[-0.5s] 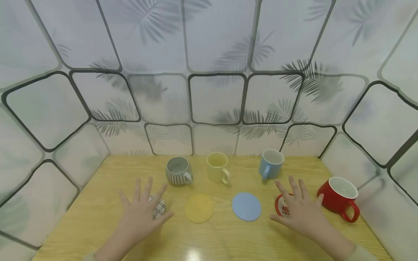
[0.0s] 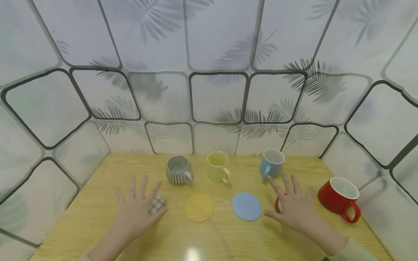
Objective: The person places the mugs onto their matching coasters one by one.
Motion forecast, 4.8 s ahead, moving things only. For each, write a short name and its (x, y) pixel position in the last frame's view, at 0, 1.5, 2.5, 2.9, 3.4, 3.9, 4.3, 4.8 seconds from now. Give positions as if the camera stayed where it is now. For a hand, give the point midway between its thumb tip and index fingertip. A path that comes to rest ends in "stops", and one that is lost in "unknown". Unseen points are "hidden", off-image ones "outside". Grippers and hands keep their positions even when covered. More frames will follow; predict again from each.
left hand: (165, 194) (147, 195) (140, 206) (139, 209) stops
right hand: (265, 194) (234, 185) (217, 186) (211, 186) (206, 184) (200, 186) (197, 185) (194, 186)

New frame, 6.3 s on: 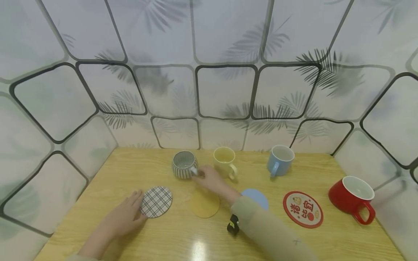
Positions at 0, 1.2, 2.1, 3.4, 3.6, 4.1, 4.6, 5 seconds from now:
gray striped mug: (185, 165) (185, 166) (185, 167) (183, 170) (181, 173) (175, 177) (170, 182) (163, 188)
right hand: (193, 177) (191, 179) (188, 179) (184, 188) (181, 190) (172, 193) (164, 196) (157, 204)

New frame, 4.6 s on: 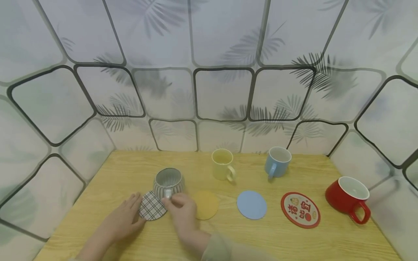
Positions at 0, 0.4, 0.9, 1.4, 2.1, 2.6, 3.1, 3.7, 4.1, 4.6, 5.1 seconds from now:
gray striped mug: (168, 184) (162, 190) (157, 195) (155, 197) stops
right hand: (163, 198) (155, 206) (150, 211) (147, 214) (143, 218) (143, 219) (142, 220) (144, 221) (146, 222) (152, 219) (160, 209)

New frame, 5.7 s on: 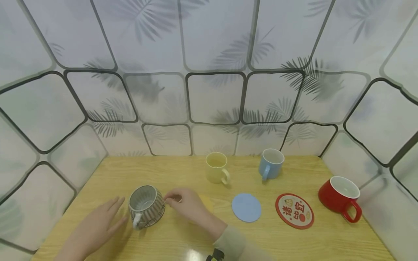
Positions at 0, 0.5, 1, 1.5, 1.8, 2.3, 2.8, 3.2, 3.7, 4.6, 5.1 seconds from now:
left hand: (127, 208) (128, 205) (137, 203) (148, 203) (155, 204) (166, 206) (174, 211) (177, 213) (180, 215) (186, 212) (187, 208)
right hand: (165, 199) (177, 187) (190, 175) (201, 168) (205, 165) (214, 164) (222, 164) (229, 164) (231, 168) (231, 172) (229, 172)

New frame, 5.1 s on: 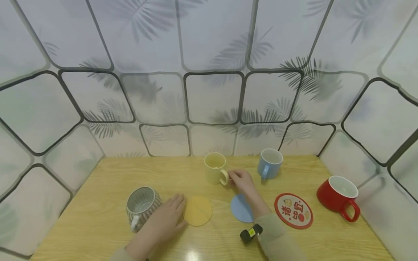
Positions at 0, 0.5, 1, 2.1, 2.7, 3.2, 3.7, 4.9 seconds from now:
pale yellow mug: (216, 167) (216, 167) (216, 167) (216, 168) (216, 169) (217, 169) (217, 171) (215, 179)
right hand: (228, 172) (227, 172) (223, 173) (220, 174) (220, 176) (220, 176) (218, 179) (211, 189)

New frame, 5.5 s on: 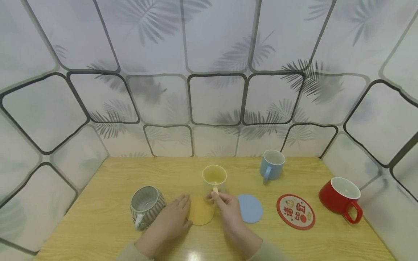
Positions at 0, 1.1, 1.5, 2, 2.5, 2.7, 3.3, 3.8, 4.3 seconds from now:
pale yellow mug: (214, 182) (206, 194) (202, 198) (201, 199) stops
right hand: (210, 196) (199, 209) (197, 216) (193, 218) (191, 218) (191, 217) (190, 218) (191, 220) (192, 222)

